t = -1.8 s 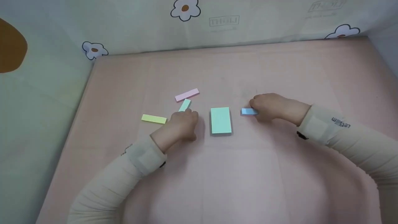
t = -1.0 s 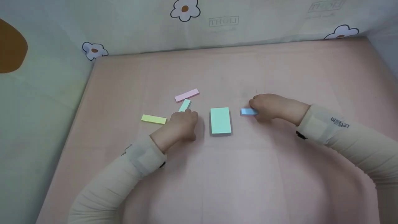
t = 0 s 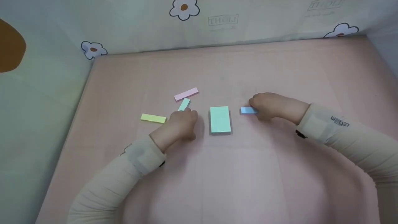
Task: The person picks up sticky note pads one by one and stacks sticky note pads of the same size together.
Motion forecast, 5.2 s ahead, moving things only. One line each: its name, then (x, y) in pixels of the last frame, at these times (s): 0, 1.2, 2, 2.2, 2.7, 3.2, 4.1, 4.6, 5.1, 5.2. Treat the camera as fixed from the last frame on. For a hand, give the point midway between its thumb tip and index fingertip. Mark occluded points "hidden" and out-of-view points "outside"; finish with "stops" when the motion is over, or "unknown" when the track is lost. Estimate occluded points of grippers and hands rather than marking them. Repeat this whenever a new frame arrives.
narrow mint green sticky note pad: (183, 108) (183, 108) (183, 109) (183, 109) (185, 110) (187, 114) (187, 118) stops
left hand: (191, 130) (175, 118) (179, 115) (179, 117) (178, 117) (177, 118) (180, 120) (176, 118) (161, 119) (161, 120)
right hand: (255, 115) (271, 97) (283, 103) (284, 104) (283, 105) (283, 105) (282, 106) (281, 104) (219, 102) (204, 107)

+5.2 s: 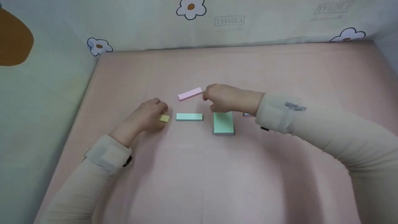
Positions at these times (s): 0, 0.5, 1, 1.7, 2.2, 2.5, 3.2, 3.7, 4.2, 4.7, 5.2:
narrow mint green sticky note pad: (190, 117) (186, 118) (185, 118) (208, 100) (256, 103) (260, 108) stops
left hand: (164, 118) (162, 119) (165, 123) (164, 123) (169, 124) (185, 117) (220, 107) (241, 112) (245, 113) stops
right hand: (208, 107) (185, 119) (185, 120) (208, 105) (254, 106) (259, 111) (256, 114) (268, 115) stops

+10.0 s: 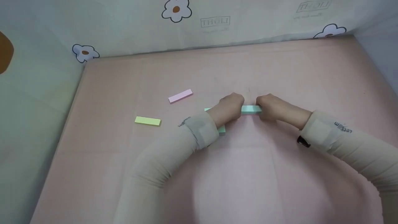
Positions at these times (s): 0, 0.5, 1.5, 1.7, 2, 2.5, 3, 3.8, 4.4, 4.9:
narrow yellow sticky note pad: (148, 121) (148, 121) (148, 121) (148, 121) (148, 121) (152, 120) (159, 116) (230, 113) (252, 140) (251, 140)
left hand: (235, 112) (223, 97) (151, 122) (146, 123) (146, 123) (144, 124) (155, 120) (222, 116) (244, 140) (243, 141)
right hand: (258, 114) (271, 108) (284, 114) (284, 113) (284, 112) (283, 112) (283, 113) stops

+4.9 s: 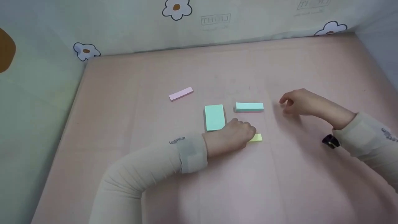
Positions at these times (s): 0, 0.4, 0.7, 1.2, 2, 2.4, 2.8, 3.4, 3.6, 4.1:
narrow yellow sticky note pad: (251, 138) (247, 138) (247, 138) (247, 138) (247, 138) (253, 116) (254, 104) (251, 104) stops
left hand: (243, 139) (225, 123) (215, 115) (208, 114) (199, 114) (193, 115) stops
right hand: (280, 110) (263, 130) (249, 139) (247, 140) (248, 140) (255, 119) (255, 107) (251, 108) stops

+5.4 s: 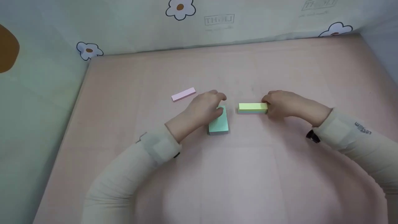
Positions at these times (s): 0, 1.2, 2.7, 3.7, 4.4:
left hand: (220, 107) (239, 109) stops

